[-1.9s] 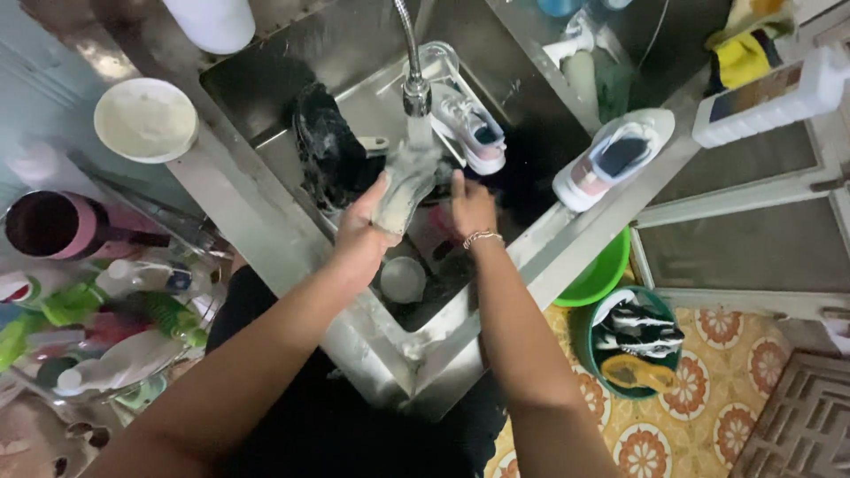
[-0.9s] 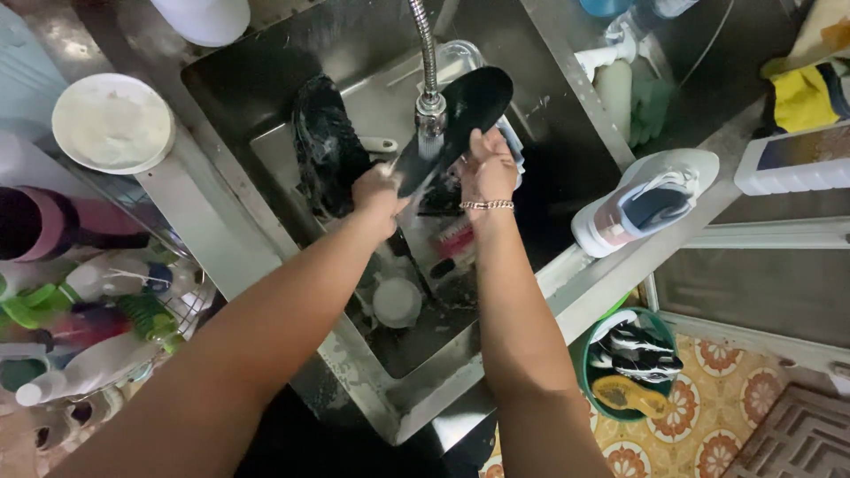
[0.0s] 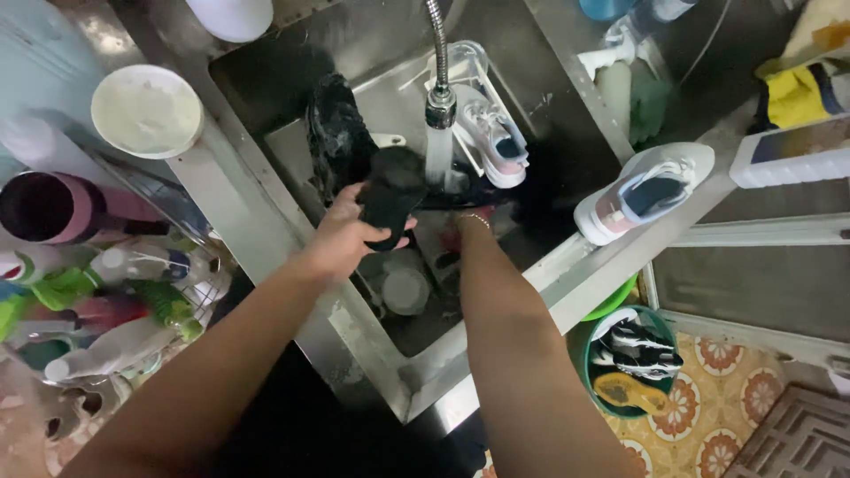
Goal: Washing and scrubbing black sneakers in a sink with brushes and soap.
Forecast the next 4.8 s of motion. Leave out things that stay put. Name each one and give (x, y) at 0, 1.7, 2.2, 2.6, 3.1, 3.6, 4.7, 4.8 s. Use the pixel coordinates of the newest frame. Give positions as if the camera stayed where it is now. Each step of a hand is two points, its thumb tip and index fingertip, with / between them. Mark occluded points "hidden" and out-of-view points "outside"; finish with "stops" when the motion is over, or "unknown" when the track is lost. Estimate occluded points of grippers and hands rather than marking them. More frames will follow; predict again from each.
black shoe insole: (392, 197) (400, 116) (390, 141) (381, 164) (368, 197) (421, 293) (474, 332) (477, 332)
pink scrub brush: (458, 231) (487, 205) (432, 266) (456, 262) (489, 257) (528, 250) (528, 313) (546, 307)
left hand: (390, 229)/(388, 185) (373, 115)/(365, 102) unknown
right hand: (461, 213)/(468, 215) (469, 210)/(491, 189) (429, 284)/(425, 260) (407, 307)/(407, 300) (405, 315)/(407, 311) (533, 283)/(541, 256) (518, 331)/(533, 301) (525, 325)/(542, 297)

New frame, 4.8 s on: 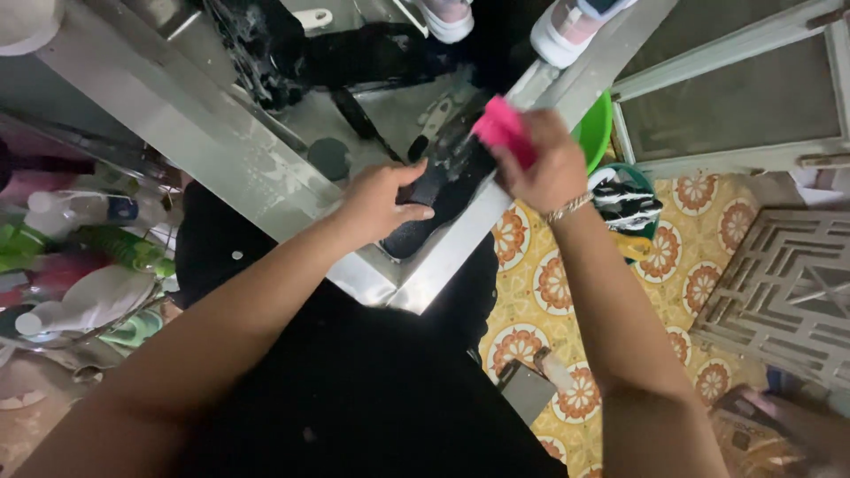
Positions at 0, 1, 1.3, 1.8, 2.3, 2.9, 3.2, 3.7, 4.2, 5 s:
black shoe insole: (441, 186) (440, 185) (442, 184) (443, 178) (442, 178) (445, 176) (446, 177) (445, 175) (448, 172) (449, 165)
pink scrub brush: (502, 130) (477, 159) (466, 169) (502, 122) (493, 152) (502, 138) (503, 125) (453, 188) (474, 168) (425, 215)
left hand: (429, 217)/(426, 160) (430, 217)/(421, 162) (430, 216)/(424, 172) (429, 213)/(420, 159) (431, 214)/(423, 163) (433, 211)/(425, 161) (431, 210)/(425, 159) (428, 213)/(424, 174) (419, 224)/(399, 196) (405, 237)/(414, 177)
right hand: (486, 159)/(497, 123) (474, 187)/(481, 156) (468, 189)/(480, 159) (474, 161)/(487, 131) (483, 177)/(493, 147) (478, 175)/(488, 143) (475, 153)/(488, 127) (467, 186)/(482, 161) (463, 186)/(484, 156) (425, 225)/(437, 198)

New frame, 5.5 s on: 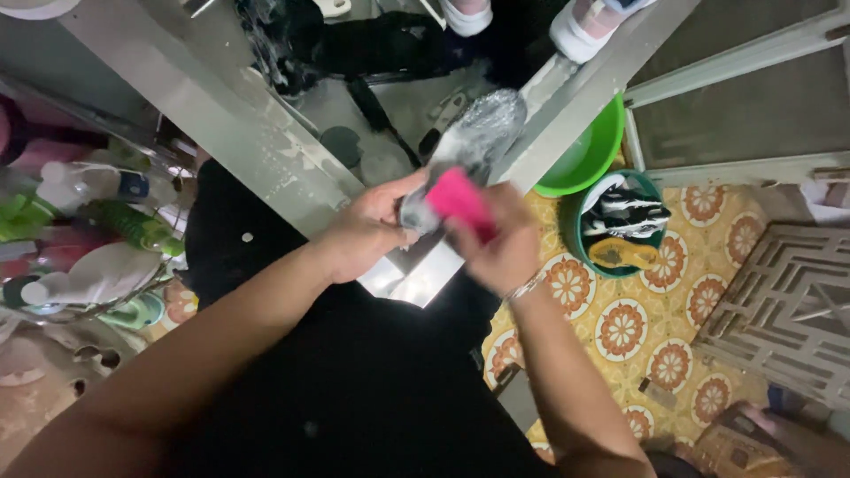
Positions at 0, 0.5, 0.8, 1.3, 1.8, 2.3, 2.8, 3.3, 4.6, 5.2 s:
pink scrub brush: (460, 202) (473, 204) (450, 213) (465, 199) (466, 214) (440, 228) (434, 243) (438, 251) (444, 226) (443, 231)
right hand: (442, 233)/(455, 205) (444, 238)/(454, 215) (439, 236)/(449, 207) (439, 228)/(453, 205) (445, 240)/(452, 220) (439, 239)/(447, 212) (440, 240)/(447, 214) (443, 251)/(453, 228) (436, 246)/(445, 222) (454, 234)/(459, 197)

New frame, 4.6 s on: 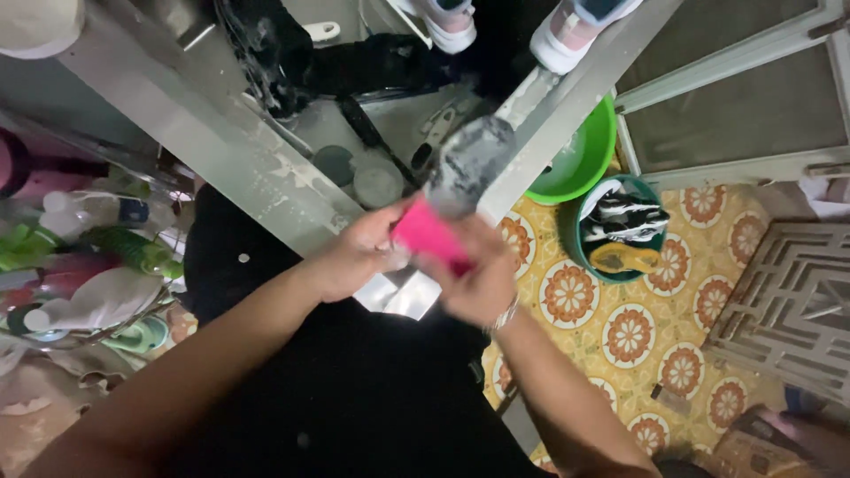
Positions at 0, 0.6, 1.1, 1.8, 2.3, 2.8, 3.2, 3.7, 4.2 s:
black shoe insole: (460, 179) (461, 179) (443, 188) (444, 192) (440, 193) (445, 184) (442, 189) (444, 184) (435, 188)
pink scrub brush: (430, 235) (431, 240) (484, 176) (448, 183) (471, 157) (520, 131) (447, 184) (518, 136) (456, 179)
left hand: (409, 260)/(422, 201) (411, 248)/(424, 191) (417, 231)/(421, 198) (413, 234)/(413, 200) (417, 232)/(415, 196) (412, 224)/(415, 192) stops
right hand: (424, 255)/(432, 231) (441, 242)/(444, 206) (462, 212)/(471, 181) (464, 184)/(483, 159) (464, 174)/(487, 160) (480, 161)/(506, 153) (458, 190)/(477, 170) (478, 169)/(501, 153) (456, 181)/(470, 155)

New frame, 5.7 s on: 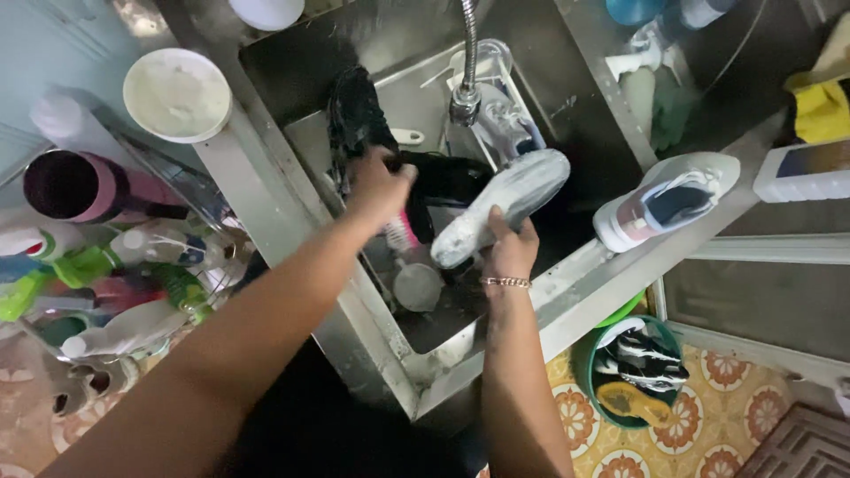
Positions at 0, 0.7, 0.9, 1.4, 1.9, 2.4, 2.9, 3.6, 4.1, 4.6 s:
black shoe insole: (502, 207) (484, 229) (468, 265) (446, 282) (424, 269) (422, 231) (424, 213) (401, 165) (390, 172) (400, 175)
soapy black sneaker: (360, 133) (395, 145) (417, 163) (438, 186) (404, 159) (382, 133) (389, 141) (371, 118) (376, 111) (385, 120)
black long-handled brush: (424, 228) (424, 228) (424, 228) (424, 228) (424, 228) (424, 228) (424, 228) (424, 228) (421, 262) (419, 294)
left hand: (410, 174)/(388, 161) (407, 154)/(356, 158) (418, 199)/(371, 162) (406, 238)/(398, 185) (360, 153)/(390, 138) (339, 137)/(368, 118) (359, 137)/(384, 130) (329, 109)/(374, 101) (331, 105)/(379, 97) (339, 106)/(388, 101)
right hand: (495, 209)/(502, 200) (469, 230)/(486, 211) (463, 281)/(476, 247) (435, 302)/(474, 275) (403, 304)/(462, 254) (416, 261)/(427, 256) (413, 222)/(428, 231) (497, 169)/(493, 174) (450, 232)/(470, 215) (454, 285)/(453, 280)

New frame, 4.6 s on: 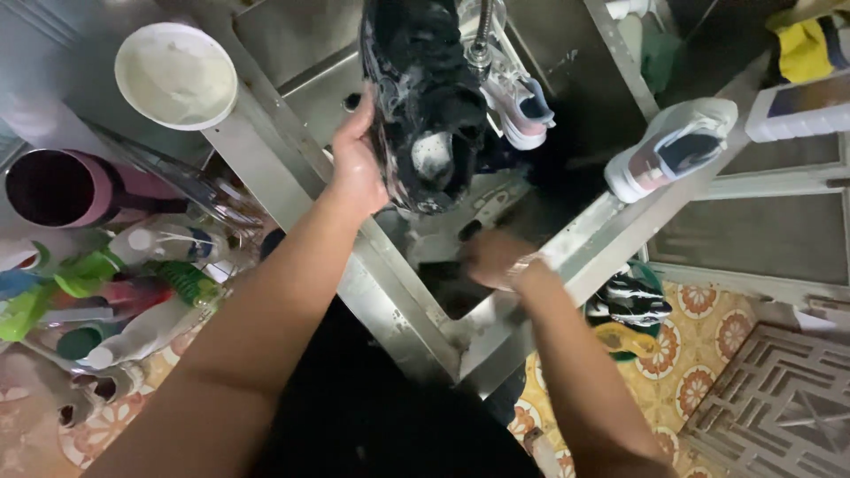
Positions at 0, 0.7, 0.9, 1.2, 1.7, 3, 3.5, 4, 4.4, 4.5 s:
soapy black sneaker: (421, 100) (419, 110) (467, 149) (447, 128) (479, 159) (466, 149) (481, 156) (452, 114) (466, 138) (473, 154)
black long-handled brush: (449, 271) (523, 229) (518, 249) (494, 262) (519, 252) (507, 260) (515, 240) (480, 245) (501, 273) (536, 231)
left hand: (367, 86)/(415, 77) (371, 94)/(429, 95) (414, 123)/(466, 137) (403, 120)/(453, 127) (432, 133)/(464, 145) (430, 128)/(472, 140) (435, 129)/(473, 142) (426, 117)/(445, 131) (421, 119)/(449, 126) (431, 128)/(453, 124)
right hand: (473, 259)/(469, 253) (538, 274)/(537, 254) (512, 237)/(515, 223) (488, 260)/(491, 256) (514, 236)/(513, 231) (506, 246)/(504, 243) (501, 226)/(496, 229) (489, 250)/(484, 251) (499, 270)/(499, 260) (524, 256)/(518, 239)

